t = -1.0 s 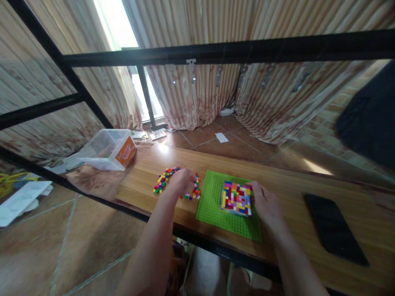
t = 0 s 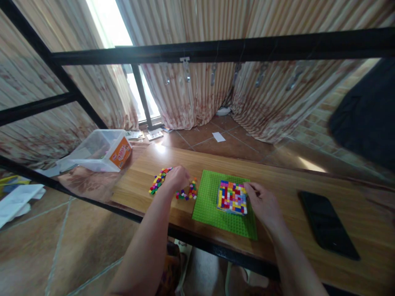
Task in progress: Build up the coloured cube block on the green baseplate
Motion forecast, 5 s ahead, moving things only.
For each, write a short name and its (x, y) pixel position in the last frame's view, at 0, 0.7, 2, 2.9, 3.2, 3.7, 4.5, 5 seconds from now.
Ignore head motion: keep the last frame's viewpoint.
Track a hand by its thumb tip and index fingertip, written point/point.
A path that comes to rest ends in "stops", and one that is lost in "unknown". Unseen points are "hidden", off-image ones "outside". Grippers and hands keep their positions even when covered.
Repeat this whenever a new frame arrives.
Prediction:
small red brick: hidden (222, 176) (249, 181) (240, 189) (241, 190) (242, 191) hidden hidden
left hand: (184, 182)/(189, 181) (223, 181)/(222, 169) (230, 179)/(230, 178) (225, 176)/(228, 176) (225, 176)/(227, 176) (225, 177)/(228, 177) (234, 187)/(235, 182) (238, 187)/(236, 182)
right hand: (245, 184)/(241, 187) (249, 181)/(243, 179) (248, 185)/(245, 184) (242, 190)/(239, 190) (242, 191)/(240, 189) (241, 191)/(244, 187) (241, 187)/(238, 179) (239, 188)/(232, 184)

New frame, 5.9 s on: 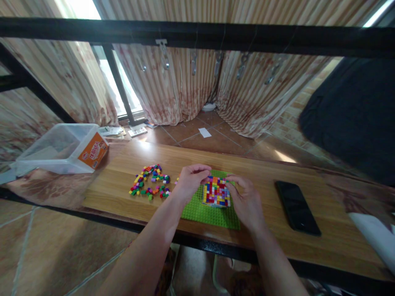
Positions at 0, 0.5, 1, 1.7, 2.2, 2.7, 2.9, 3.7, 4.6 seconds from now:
left hand: (211, 173)/(212, 171) (210, 173)/(211, 171) (210, 173)/(211, 172) (215, 180)/(215, 176) (222, 186)/(222, 180) (214, 181)/(216, 185) (217, 187)/(218, 195) (215, 189)/(224, 193) (215, 189)/(223, 192)
right hand: (228, 183)/(224, 181) (224, 185)/(222, 183) (222, 184)/(225, 183) (226, 181)/(225, 177) (219, 184)/(212, 180) (222, 184)/(218, 183) (223, 184)/(219, 182) (221, 181)/(221, 177) (220, 182)/(221, 179)

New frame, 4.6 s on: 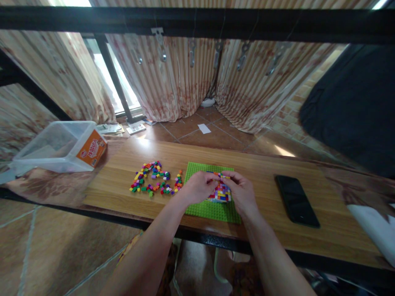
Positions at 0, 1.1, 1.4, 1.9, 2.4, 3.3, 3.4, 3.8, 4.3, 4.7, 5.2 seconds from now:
left hand: (215, 184)/(224, 187) (180, 174)/(179, 172) (178, 174)/(181, 173) (201, 171)/(201, 171) (222, 172)/(217, 171) (207, 162)/(202, 162) (207, 162)/(203, 162) (207, 164)/(204, 164) (212, 166)/(207, 166) (212, 167)/(209, 167) (218, 173)/(216, 174)
right hand: (221, 178)/(222, 174) (230, 172)/(230, 170) (230, 173)/(229, 171) (232, 172)/(229, 170) (216, 179)/(214, 177) (219, 179)/(217, 178) (218, 178)/(217, 177) (218, 178)/(219, 174) (217, 178)/(218, 175) (225, 175)/(222, 173) (217, 180)/(215, 176)

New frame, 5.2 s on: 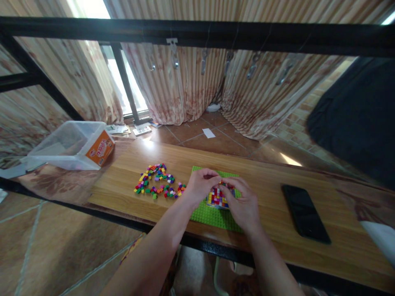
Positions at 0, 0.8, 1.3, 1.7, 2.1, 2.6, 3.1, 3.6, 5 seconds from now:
left hand: (223, 179)/(221, 180) (214, 174)/(214, 176) (215, 175)/(216, 176) (214, 177)/(215, 177) (215, 180)/(219, 181) (216, 182)/(223, 185) (216, 183)/(220, 185) (216, 182)/(220, 179) (209, 179)/(216, 171)
right hand: (222, 186)/(220, 182) (226, 183)/(224, 184) (224, 184)/(223, 184) (224, 184)/(224, 184) (224, 184)/(223, 183) (224, 183)/(222, 182) (225, 184)/(221, 182) (222, 183)/(221, 179) (228, 182)/(228, 175)

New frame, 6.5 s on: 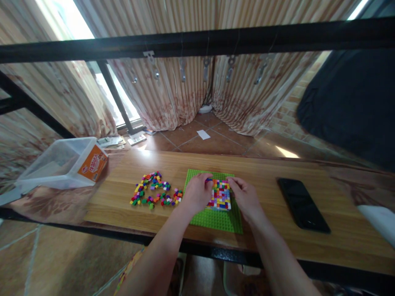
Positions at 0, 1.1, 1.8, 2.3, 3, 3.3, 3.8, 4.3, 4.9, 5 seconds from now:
left hand: (210, 182)/(213, 177) (215, 179)/(217, 183) (172, 191)/(177, 190) (177, 186)/(182, 189) (204, 184)/(209, 185) (206, 184)/(212, 186) (208, 184)/(212, 187) (208, 184)/(208, 178) (209, 185)/(207, 173) (209, 186)/(208, 173)
right hand: (227, 179)/(224, 180) (225, 178)/(217, 182) (226, 179)/(220, 185) (226, 179)/(221, 185) (226, 180)/(220, 185) (226, 179)/(221, 186) (226, 179)/(220, 185) (225, 179)/(221, 181) (213, 181)/(213, 176) (213, 183)/(213, 177)

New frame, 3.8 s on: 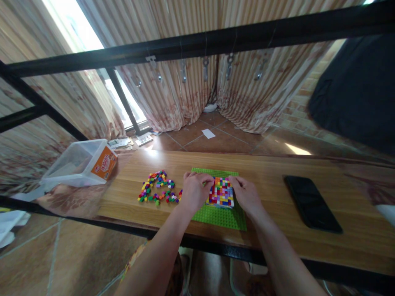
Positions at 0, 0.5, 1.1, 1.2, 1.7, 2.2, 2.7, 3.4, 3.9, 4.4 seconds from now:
left hand: (212, 181)/(216, 184) (212, 182)/(211, 175) (213, 183)/(211, 171) (213, 184)/(211, 171) (213, 184)/(213, 172) (213, 184)/(215, 173) (212, 183)/(211, 171) (183, 189)/(186, 189) (181, 177)/(183, 179) (203, 176)/(205, 178)
right hand: (230, 176)/(224, 183) (229, 176)/(225, 179) (217, 179)/(216, 174) (216, 180)/(216, 175) (217, 181)/(216, 176) (216, 181)/(217, 177) (217, 181)/(217, 177) (216, 181)/(217, 176) (215, 181)/(217, 176) (220, 176)/(219, 172)

